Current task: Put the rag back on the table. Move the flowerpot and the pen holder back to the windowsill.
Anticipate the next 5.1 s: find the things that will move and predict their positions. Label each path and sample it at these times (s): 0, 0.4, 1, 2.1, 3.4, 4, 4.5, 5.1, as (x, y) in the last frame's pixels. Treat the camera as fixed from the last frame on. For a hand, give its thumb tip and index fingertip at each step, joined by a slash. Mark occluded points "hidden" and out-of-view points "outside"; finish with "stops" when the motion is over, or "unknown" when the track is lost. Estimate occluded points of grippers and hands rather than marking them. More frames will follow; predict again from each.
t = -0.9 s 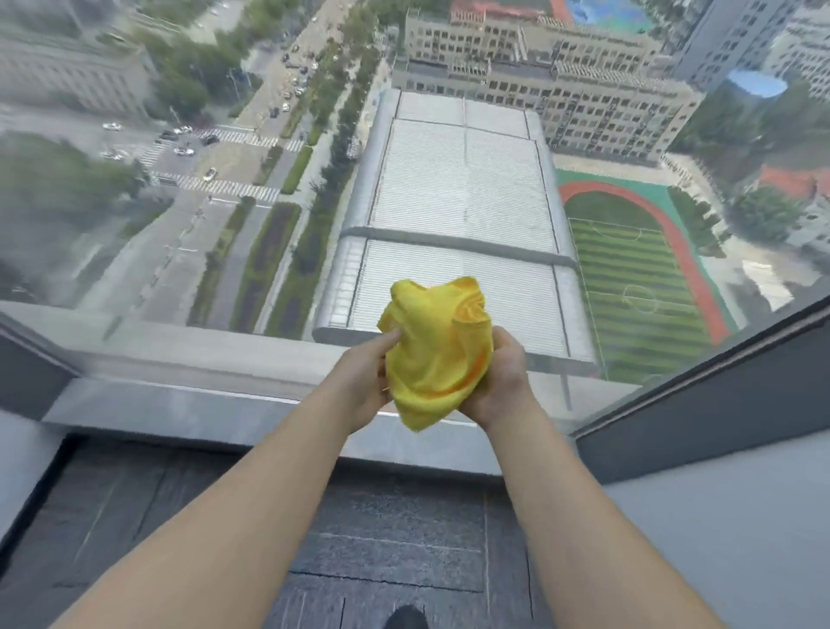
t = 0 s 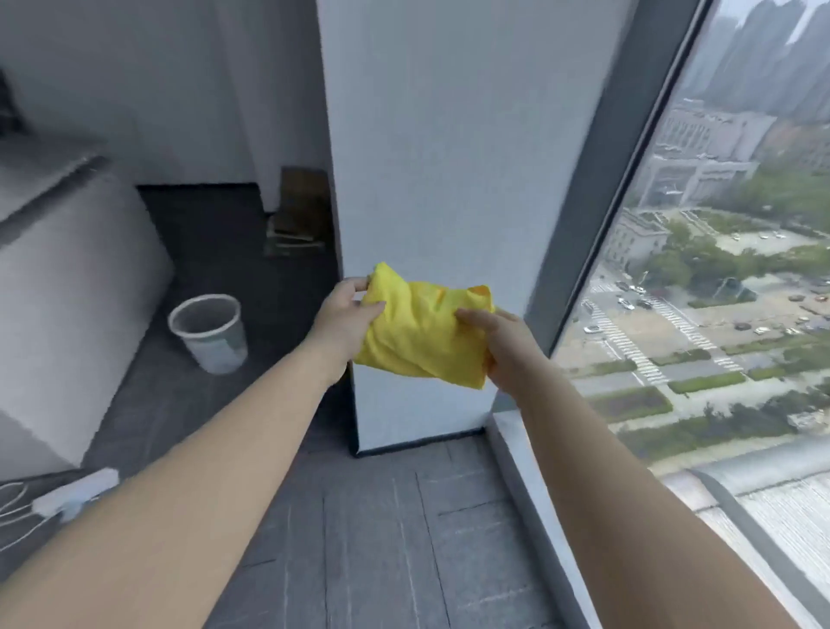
yellow rag: (424, 329) (122, 343) outside outside outside stops
left hand: (385, 300)/(384, 280) (18, 337)/(11, 301) outside outside outside outside outside outside
right hand: (453, 317)/(450, 314) (152, 307)/(163, 297) outside outside outside outside outside outside

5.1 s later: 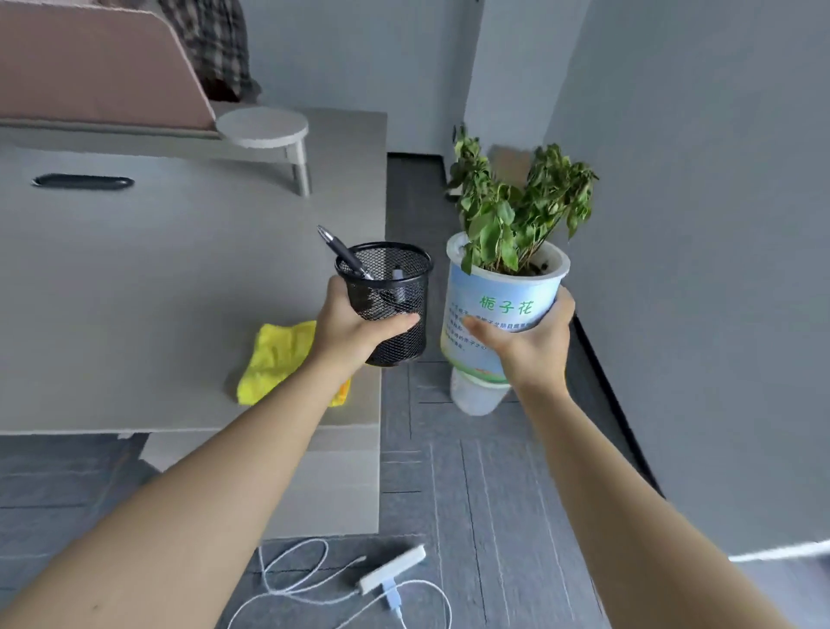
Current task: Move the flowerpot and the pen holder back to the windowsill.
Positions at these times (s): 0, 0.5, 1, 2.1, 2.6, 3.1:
blue and white flowerpot with plant: (501, 309) outside hidden outside outside outside
black mesh pen holder: (388, 302) (815, 439) outside outside outside outside
left hand: (417, 317)/(377, 282) outside/(790, 399) unknown
right hand: (462, 321)/(527, 281) outside unknown

